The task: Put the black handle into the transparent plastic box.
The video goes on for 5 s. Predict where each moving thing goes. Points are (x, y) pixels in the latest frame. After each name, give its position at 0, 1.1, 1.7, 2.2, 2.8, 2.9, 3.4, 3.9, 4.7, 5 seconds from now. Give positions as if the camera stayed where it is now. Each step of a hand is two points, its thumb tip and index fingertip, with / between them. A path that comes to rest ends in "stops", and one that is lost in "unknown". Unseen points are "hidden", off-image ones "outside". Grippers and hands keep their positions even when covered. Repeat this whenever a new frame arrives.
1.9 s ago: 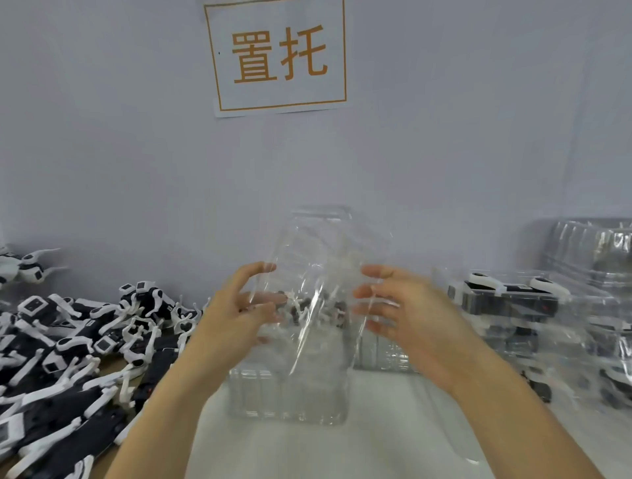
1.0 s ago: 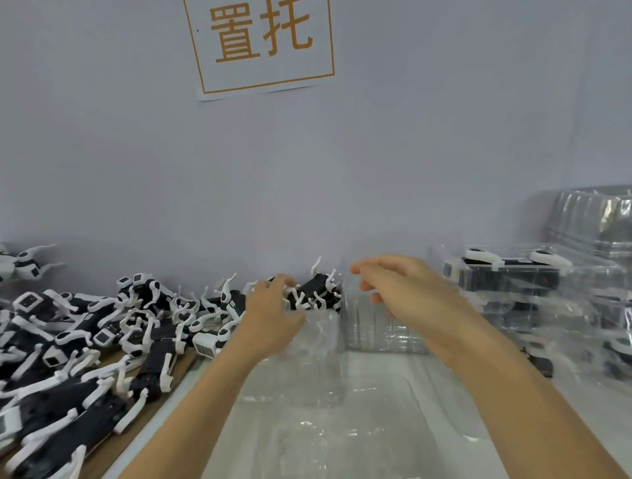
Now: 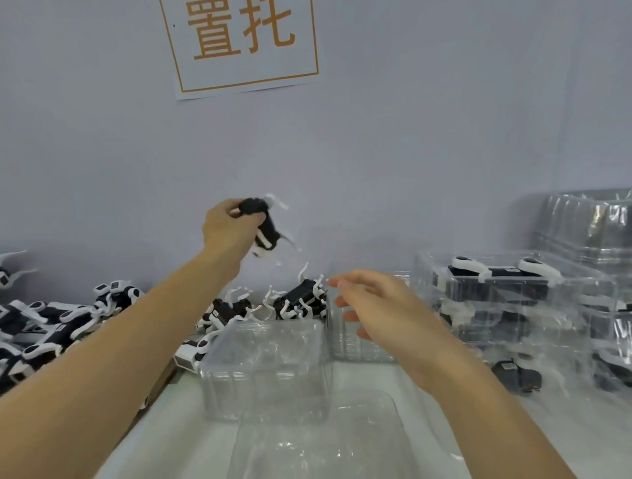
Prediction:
clear plastic tray: (324, 442) (324, 442) (324, 442) (324, 442) (312, 474) (310, 471) (321, 465) (326, 465) (328, 467) (333, 467)
black and white robot dog toy: (262, 224) (285, 265) (313, 346) (296, 380) (305, 417) (306, 414) (309, 412) (315, 427) (324, 433) (329, 433)
left hand: (260, 214)/(253, 199) (249, 259)/(268, 257) (303, 326)/(311, 313) (262, 376)/(283, 368) (285, 384)/(298, 399) (279, 377)/(300, 393) (275, 387)/(298, 390) (279, 401)/(298, 386) (285, 402)/(301, 388) (282, 404)/(302, 391)
right hand: (339, 273)/(324, 273) (312, 276)/(315, 246) (309, 359)/(310, 343) (281, 410)/(273, 372) (300, 447)/(296, 405) (299, 442)/(295, 398) (298, 425)/(299, 399) (294, 430)/(289, 404) (337, 412)/(331, 402) (346, 413)/(345, 408)

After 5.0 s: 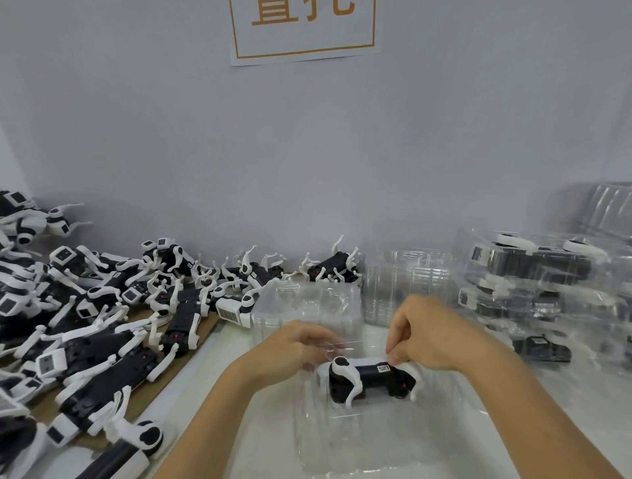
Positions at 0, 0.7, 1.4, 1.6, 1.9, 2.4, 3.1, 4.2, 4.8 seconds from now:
clear plastic tray: (369, 410) (366, 408) (362, 411) (362, 411) (358, 403) (300, 251) (302, 243) (346, 334) (366, 401)
black and white robot dog toy: (370, 379) (358, 380) (360, 385) (368, 383) (372, 378) (309, 249) (316, 239) (352, 315) (358, 387)
left hand: (324, 354)/(342, 345) (318, 351)/(342, 346) (380, 368)/(377, 336) (390, 437)/(386, 361) (394, 426)/(390, 351) (286, 238)/(311, 241) (255, 224)/(291, 235) (381, 345)/(372, 292) (298, 344)/(303, 316)
right hand: (386, 365)/(387, 360) (336, 407)/(318, 377) (385, 370)/(382, 358) (380, 345)/(374, 331) (387, 317)/(378, 307) (397, 223)/(392, 209) (334, 280)/(332, 260) (390, 251)/(372, 246) (344, 389)/(331, 343)

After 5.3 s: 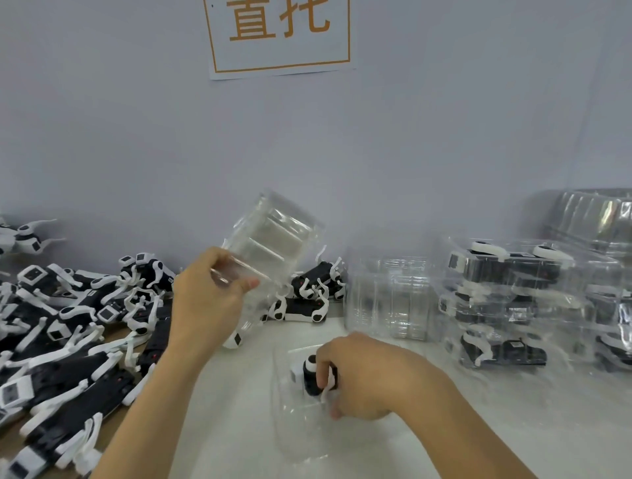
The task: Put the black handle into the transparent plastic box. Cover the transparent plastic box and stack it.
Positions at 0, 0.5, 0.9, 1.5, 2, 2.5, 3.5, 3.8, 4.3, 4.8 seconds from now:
clear plastic tray: (341, 397) (368, 365) (386, 368) (470, 364) (491, 362) (504, 368) stops
black and white robot dog toy: (326, 375) (383, 346) (404, 349) (506, 344) (491, 364) (511, 351) stops
stack of nested clear trays: (265, 259) (267, 251) (259, 259) (261, 274) (273, 288) (322, 268) (324, 271) (129, 246) (138, 304) (138, 304)
clear plastic tray: hidden hidden hidden hidden hidden hidden hidden (386, 280) (302, 312) (335, 381)
stack of clear trays packed with toys: (507, 306) (507, 306) (519, 307) (571, 306) (593, 305) stops
left hand: (256, 279)/(243, 269) (257, 269)/(242, 258) (248, 272)/(235, 262) (251, 286)/(238, 273) (261, 302)/(250, 288) (315, 286)/(306, 280) (335, 286)/(292, 279) (170, 263)/(101, 261) (320, 300)/(319, 288) (374, 353)/(371, 328)
right hand: (333, 406)/(319, 383) (290, 380)/(281, 334) (319, 361)/(319, 359) (419, 358)/(428, 359) (444, 354)/(447, 356) (361, 294)/(354, 287) (366, 279)/(354, 279) (408, 273)/(395, 269) (331, 334)/(333, 321) (370, 310)/(354, 293)

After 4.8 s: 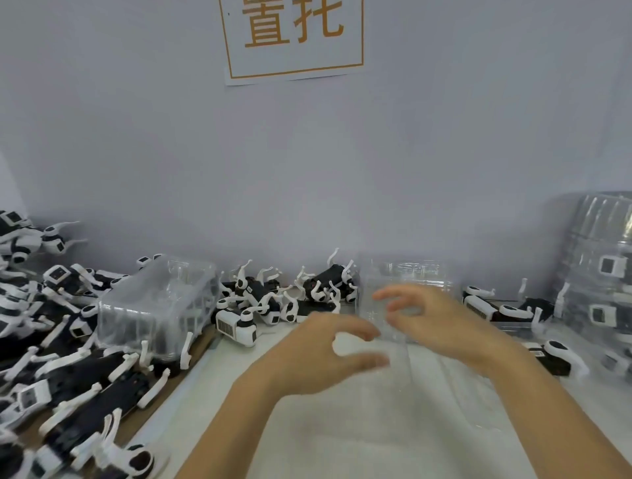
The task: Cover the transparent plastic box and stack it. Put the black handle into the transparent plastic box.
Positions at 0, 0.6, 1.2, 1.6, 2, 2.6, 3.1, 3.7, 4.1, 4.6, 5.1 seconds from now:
clear plastic tray: (351, 385) (351, 385) (350, 392) (354, 397) (354, 397) (354, 397) (353, 397) (355, 397) (356, 390) (363, 390) (363, 390)
black and white robot dog toy: (237, 325) (240, 332) (248, 325) (274, 266) (345, 285) (381, 296) (350, 362) (352, 371) (344, 369) (361, 365) (361, 367)
left hand: (387, 358)/(384, 332) (255, 347)/(253, 341) (263, 336)/(250, 325) (259, 252)/(254, 252) (298, 253)/(326, 304) (317, 344)/(319, 332) (309, 346)/(319, 339) (310, 364)/(323, 342) (320, 356)/(326, 339) (329, 345)/(326, 339) (331, 346)/(327, 321)
right hand: (383, 314)/(367, 297) (341, 342)/(329, 336) (322, 400)/(323, 372) (314, 319)/(327, 264) (344, 304)/(351, 266) (385, 302)/(384, 296) (352, 366)/(349, 347) (351, 372)/(346, 346) (326, 362)/(323, 343) (376, 356)/(373, 334) (383, 351)/(385, 352)

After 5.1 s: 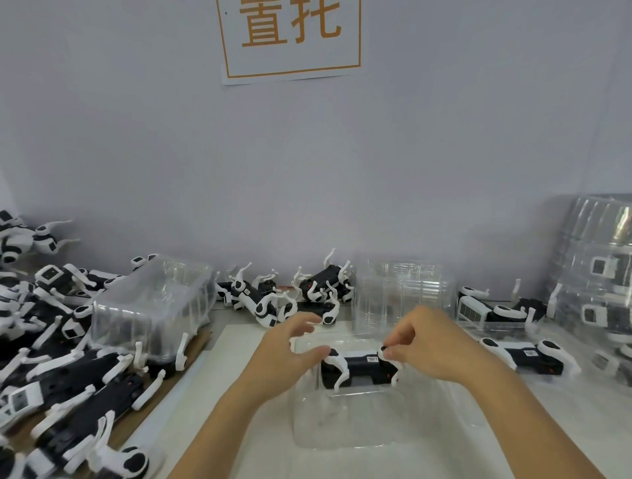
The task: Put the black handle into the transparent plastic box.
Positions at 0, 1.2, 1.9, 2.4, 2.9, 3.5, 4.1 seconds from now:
clear plastic tray: (360, 390) (297, 267) (317, 283) (316, 285) (336, 355) (354, 384) (475, 291)
black and white robot dog toy: (359, 367) (308, 267) (324, 277) (322, 282) (342, 344) (355, 360) (481, 274)
left hand: (329, 346)/(324, 321) (268, 256)/(307, 267) (272, 262)/(315, 267) (300, 270)/(321, 275) (366, 379)/(343, 322) (321, 355)/(300, 357) (419, 280)/(411, 271)
right hand: (380, 352)/(382, 352) (326, 295)/(324, 281) (346, 265)/(340, 235) (368, 258)/(349, 251) (361, 294)/(344, 295) (401, 351)/(386, 321) (543, 269)/(527, 244)

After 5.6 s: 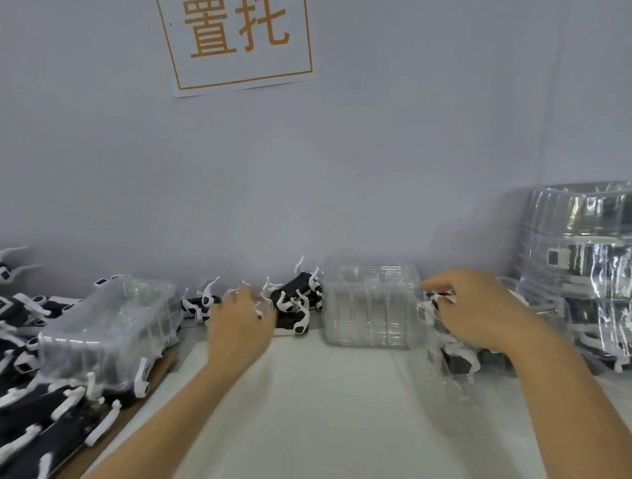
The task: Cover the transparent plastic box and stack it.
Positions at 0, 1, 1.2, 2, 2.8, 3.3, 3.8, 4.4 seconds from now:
stack of nested clear trays: (111, 331) (146, 262) (215, 233) (301, 252) (288, 247) (345, 216) (391, 253) (391, 253)
black and white robot dog toy: (449, 311) (473, 317) stops
clear plastic tray: hidden hidden hidden hidden (340, 249) (473, 168) (405, 198) (313, 237)
left hand: (266, 306)/(252, 300) (152, 288)/(155, 278) (211, 257)/(208, 237) (291, 279)/(296, 271) (327, 290)/(281, 262) (340, 263)/(323, 213) (341, 262)/(316, 236) (285, 276)/(275, 260)
right hand: (444, 296)/(415, 282) (426, 274)/(407, 251) (385, 259)/(371, 234) (337, 270)/(325, 276) (348, 277)/(339, 269) (490, 207)/(490, 188) (438, 228)/(432, 215) (377, 265)/(365, 251)

